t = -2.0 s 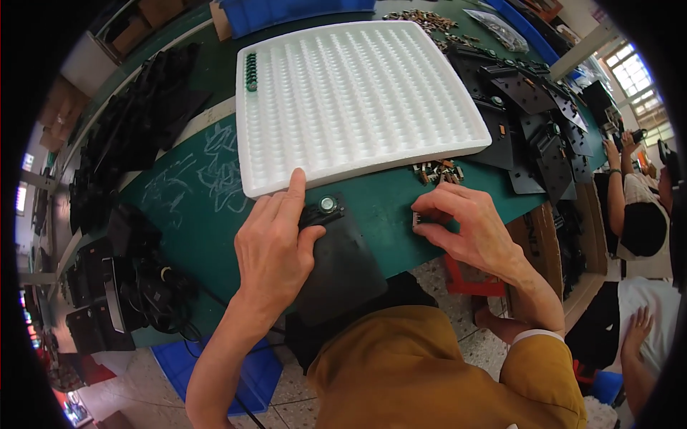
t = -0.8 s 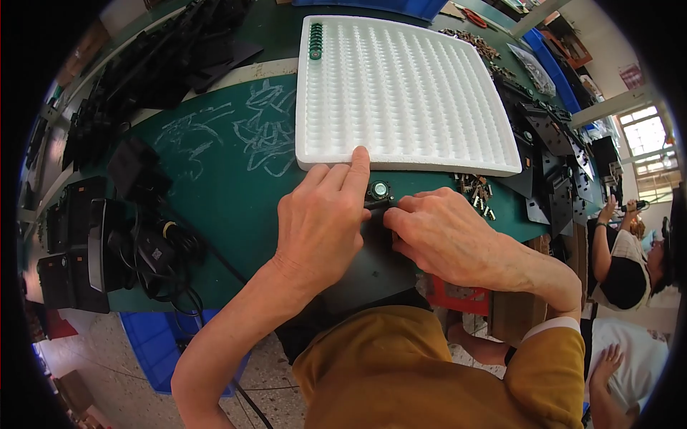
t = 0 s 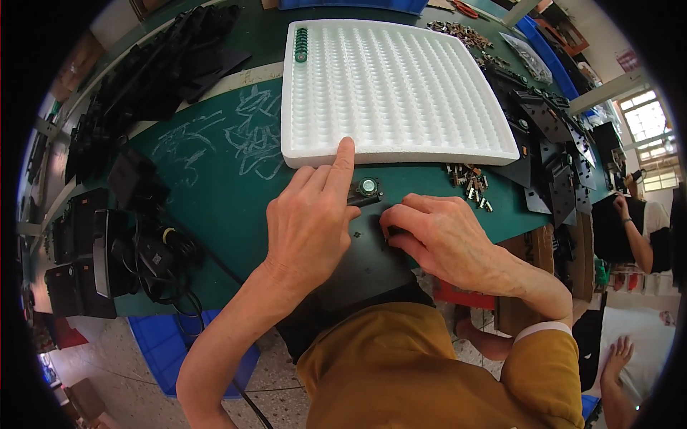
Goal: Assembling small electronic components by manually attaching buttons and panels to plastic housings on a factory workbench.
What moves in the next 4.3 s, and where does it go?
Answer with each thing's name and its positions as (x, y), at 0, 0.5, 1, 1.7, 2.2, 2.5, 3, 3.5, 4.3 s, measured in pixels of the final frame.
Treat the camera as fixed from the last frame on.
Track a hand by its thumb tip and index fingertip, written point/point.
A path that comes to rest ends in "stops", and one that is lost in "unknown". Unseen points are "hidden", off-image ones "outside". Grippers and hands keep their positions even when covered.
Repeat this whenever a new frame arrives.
black plastic plate housing: (360, 250) (353, 248) (304, 271) (47, 256) (59, 262) (59, 254) (68, 241) (72, 241) (60, 240)
small copper and metal clip: (385, 233) (386, 233) (328, 259) (41, 229) (52, 239) (54, 232) (63, 223) (67, 223) (47, 226)
left hand: (345, 214)/(348, 138) (347, 214)/(359, 133) (275, 217)/(229, 76) unknown
right hand: (398, 239)/(399, 231) (415, 209)/(416, 204) (432, 207)/(432, 205) (448, 205)/(446, 203) (446, 205)/(444, 202) (446, 208)/(446, 205) (449, 215)/(454, 213) (446, 215)/(450, 212) (351, 154)/(341, 133)

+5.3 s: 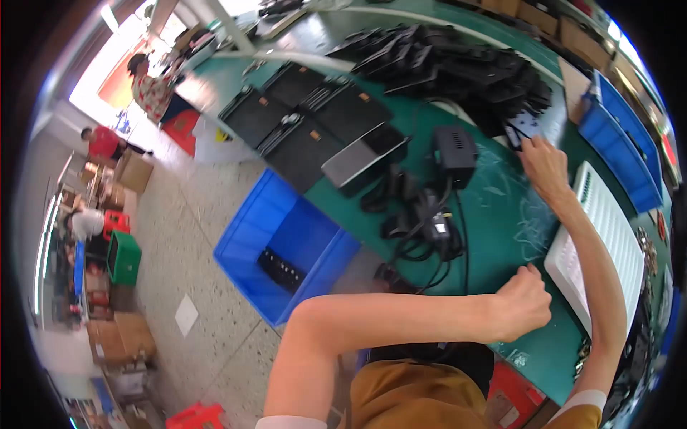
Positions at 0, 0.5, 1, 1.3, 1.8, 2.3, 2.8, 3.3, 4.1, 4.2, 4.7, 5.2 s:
black plastic plate housing: (523, 129) (535, 127) (535, 122) (545, 141) (591, 178) (630, 203) (584, 291) (549, 345) (527, 352) stops
round green button: (575, 198) (575, 198) (575, 198) (575, 198) (575, 198) (575, 198) (575, 198) (575, 198) (580, 194) (580, 193) (583, 190) (562, 331)
left hand: (502, 316)/(511, 308) (521, 325)/(528, 311) (496, 314)/(505, 309) (535, 330)/(544, 308) (577, 320)/(584, 296) (576, 328)/(579, 304) (495, 301)/(511, 295) (520, 312)/(552, 297) (506, 333)/(539, 320) stops
right hand: (521, 154)/(526, 150) (532, 160)/(529, 143) (534, 159)/(530, 148) (587, 163)/(576, 145) (633, 199)/(632, 180) (659, 240)/(662, 223) (615, 314)/(606, 309) (565, 337)/(556, 346) (575, 202)/(574, 200) (567, 187)/(565, 184) (586, 191)/(588, 187) (551, 339)/(561, 329)

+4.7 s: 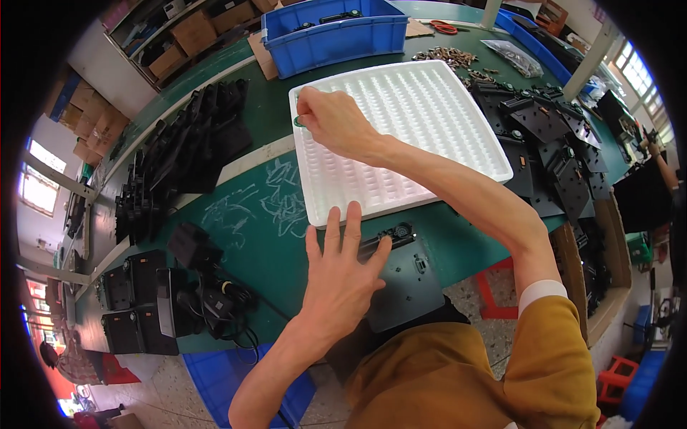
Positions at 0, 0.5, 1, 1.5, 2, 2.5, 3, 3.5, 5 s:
small copper and metal clip: hidden hidden hidden hidden hidden hidden hidden (482, 225) (429, 263)
round green button: (299, 121) (412, 229) (402, 230) (402, 224) (398, 238) (406, 232) stops
right hand: (305, 117)/(305, 111) (418, 240)/(416, 224) (408, 242)/(408, 223) (410, 236)/(406, 216) (404, 241)/(398, 225) (422, 231)/(414, 218) (442, 243)/(432, 231) (492, 239)/(488, 228) (440, 267)/(432, 260)

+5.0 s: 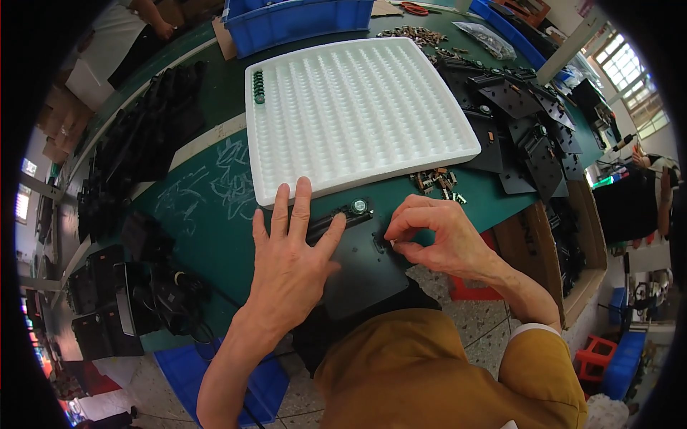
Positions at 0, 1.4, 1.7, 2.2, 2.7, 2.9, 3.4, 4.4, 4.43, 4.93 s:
black plastic plate housing: (356, 261) hidden (361, 261) (354, 262) (352, 264) (354, 261) (364, 255) (330, 287) (324, 288) (77, 285)
small copper and metal clip: (390, 241) hidden (378, 245) (378, 245) (378, 245) (378, 245) (378, 245) (353, 262) (346, 263) (77, 249)
round green button: (360, 206) (360, 206) (360, 206) (360, 206) (360, 206) (360, 206) (360, 206) (322, 221) (313, 223) hidden
right hand: (403, 245)/(394, 238) (392, 252)/(389, 243) (405, 254)/(399, 237) (396, 269)/(399, 248) (400, 246)/(395, 210) (405, 237)/(398, 204) (419, 225)/(412, 205) (409, 228)/(404, 213) (409, 228)/(405, 213) (429, 222)/(427, 210)

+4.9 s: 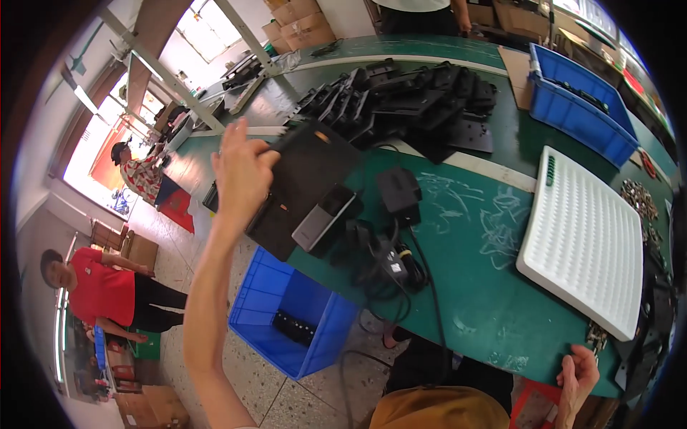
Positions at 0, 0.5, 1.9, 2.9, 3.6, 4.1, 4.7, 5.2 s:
black plastic plate housing: (306, 166) (256, 155) stops
black plastic plate housing: (468, 134) (468, 134) (468, 134) (468, 134) (467, 134) (466, 131) (567, 152) (554, 378)
small copper and metal clip: (322, 136) (258, 137) hidden hidden hidden hidden hidden hidden
left hand: (270, 156)/(264, 151) (231, 157)/(223, 157) (243, 149)/(234, 139) (503, 299)/(532, 268) (512, 301)/(536, 275) (508, 303)/(536, 274) (512, 297)/(534, 276) (504, 291)/(528, 277)
right hand: (567, 359)/(572, 350) (577, 363)/(579, 359) (571, 365)/(574, 362) (570, 248)/(569, 239) (490, 152)/(486, 146) (494, 157)/(489, 153) (607, 174)/(608, 165) (563, 407)/(566, 405)

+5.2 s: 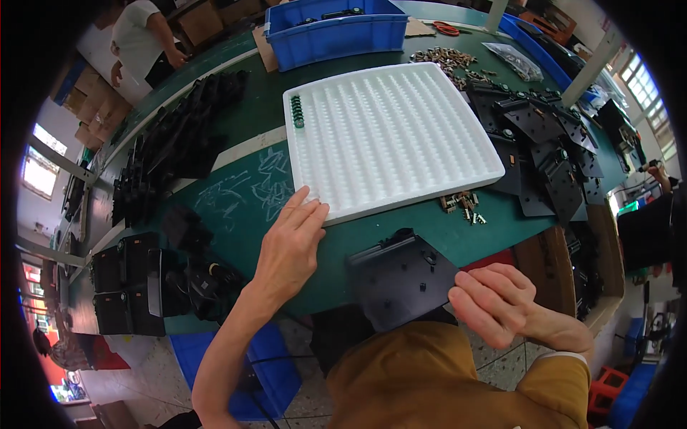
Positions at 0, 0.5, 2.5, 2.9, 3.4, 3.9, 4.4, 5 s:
black plastic plate housing: (400, 279) (363, 265) (365, 272) stops
round green button: (299, 124) (299, 124) (296, 136) (382, 221) (373, 227) stops
left hand: (317, 234)/(326, 207) (326, 243)/(328, 210) (339, 256)/(331, 240) stops
right hand: (461, 291)/(457, 289) (415, 312)/(407, 305) (303, 132)/(306, 129) (386, 233)/(383, 218) (380, 237)/(378, 220) (380, 238)/(379, 221) (377, 242)/(370, 229) (380, 237)/(374, 222)

